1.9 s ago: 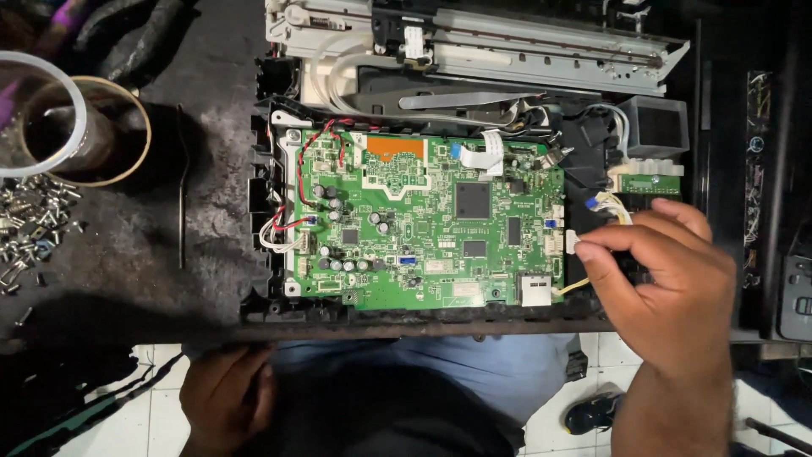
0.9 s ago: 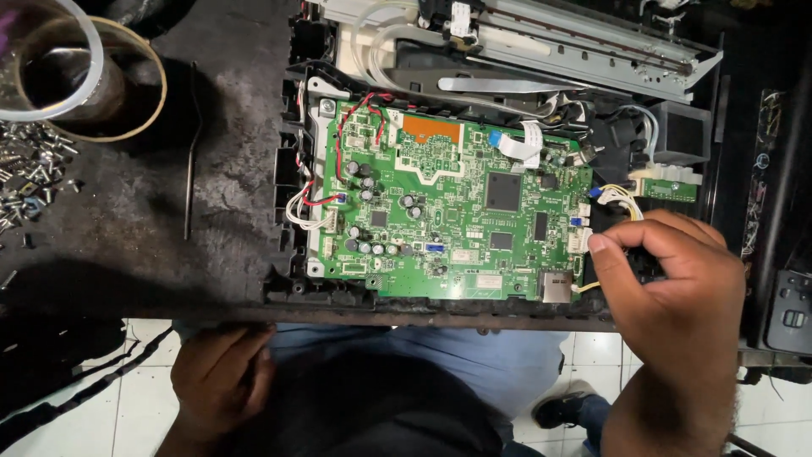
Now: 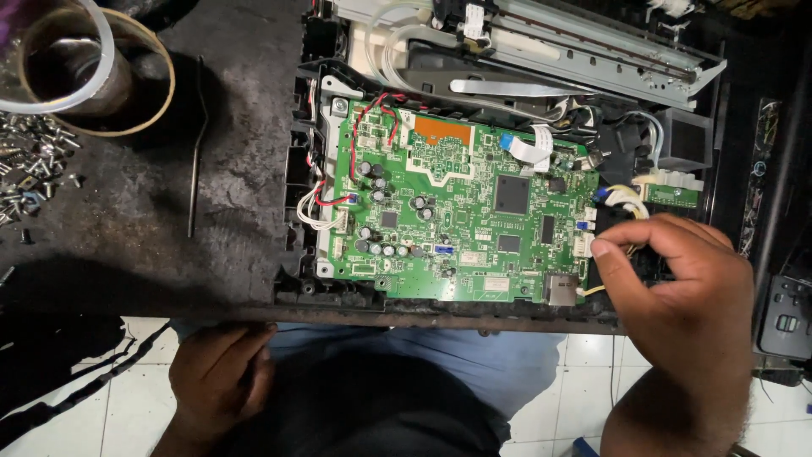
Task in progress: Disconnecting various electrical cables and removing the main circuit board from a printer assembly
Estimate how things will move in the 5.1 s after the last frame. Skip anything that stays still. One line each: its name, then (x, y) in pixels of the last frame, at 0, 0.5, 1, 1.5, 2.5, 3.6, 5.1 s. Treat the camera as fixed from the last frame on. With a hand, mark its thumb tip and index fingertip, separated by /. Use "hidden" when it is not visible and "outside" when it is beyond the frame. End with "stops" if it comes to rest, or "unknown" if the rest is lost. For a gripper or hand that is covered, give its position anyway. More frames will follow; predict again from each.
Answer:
yellow wire cable with blue connector: (618, 196) (618, 196) (618, 196) (599, 209) (607, 228) (578, 225) (597, 216)
right hand: (601, 241)/(607, 256) (594, 240)/(599, 255) (600, 245)/(601, 243) (602, 250)/(597, 241) (641, 243)/(655, 236) (657, 253)/(651, 254) (620, 238)/(618, 233)

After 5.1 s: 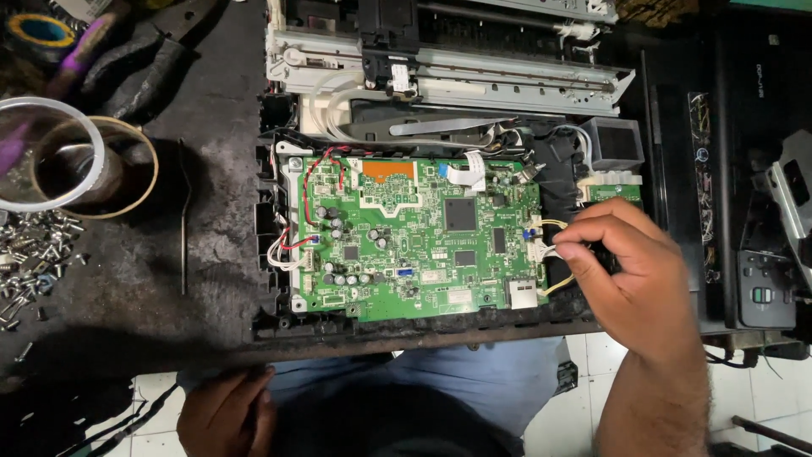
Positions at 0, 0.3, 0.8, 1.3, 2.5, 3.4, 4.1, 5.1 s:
yellow wire cable with blue connector: (548, 225) (547, 224) (550, 236) (560, 239) (544, 234) (543, 234) (608, 234) (675, 200)
yellow wire cable with white connector: (557, 284) (557, 284) (557, 284) (557, 284) (557, 284) (557, 284) (557, 284) (612, 250)
right hand: (562, 242)/(559, 238) (561, 243)/(557, 239) (549, 254)/(548, 248) (552, 250)/(549, 247) (550, 250)/(544, 248) (550, 251)/(537, 260) (590, 250)/(576, 247) (601, 242)/(600, 238)

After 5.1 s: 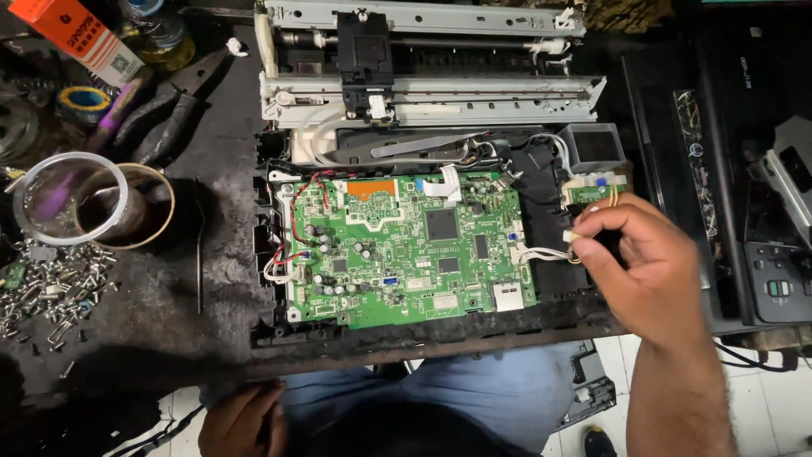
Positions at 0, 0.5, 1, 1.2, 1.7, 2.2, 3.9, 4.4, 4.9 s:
yellow wire cable with blue connector: (609, 192) (525, 231) (525, 231) (525, 231) (525, 231) (525, 231) (598, 218) (540, 228) (519, 221)
yellow wire cable with white connector: (572, 245) (559, 279) (553, 253) (554, 250) (554, 250) (554, 250) hidden hidden hidden
right hand: (576, 241)/(576, 237) (569, 291)/(564, 288) (547, 259)/(561, 266) (546, 254)/(563, 232) (543, 282)/(533, 240) (544, 265)/(569, 254) (575, 228)/(568, 204) (539, 239)/(533, 217) (528, 230)/(517, 216)

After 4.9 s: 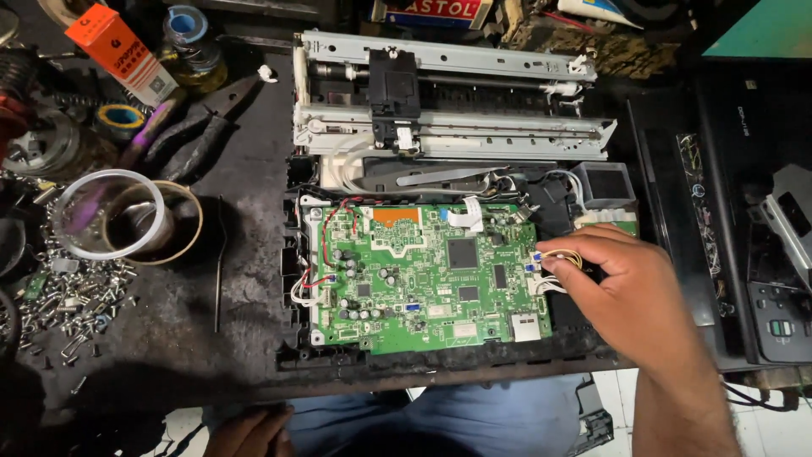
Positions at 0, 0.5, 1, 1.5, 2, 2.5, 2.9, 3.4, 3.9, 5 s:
yellow wire cable with blue connector: (556, 256) (553, 258) (551, 260) (545, 255) (534, 265) (535, 266) (534, 270) (520, 270) (511, 266) (500, 272)
right hand: (550, 261)/(538, 248) (548, 267)/(539, 250) (547, 270)/(541, 254) (547, 266)/(539, 254) (549, 266)/(536, 266) (551, 277)/(555, 256) (550, 272)/(545, 262) (549, 278)/(543, 277) stops

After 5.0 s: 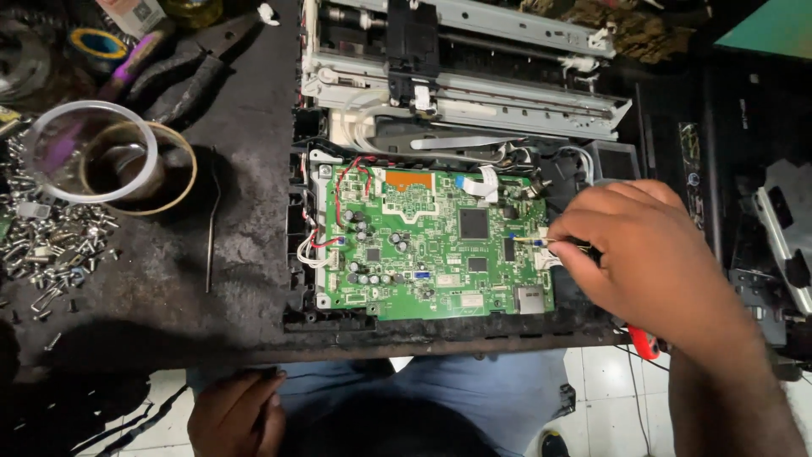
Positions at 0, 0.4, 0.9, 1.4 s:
yellow wire cable with blue connector: (527, 239) (527, 240) (554, 242) (553, 244)
right hand: (560, 252)/(555, 249) (524, 254)/(513, 235) (549, 246)/(544, 243) (547, 251)/(541, 246)

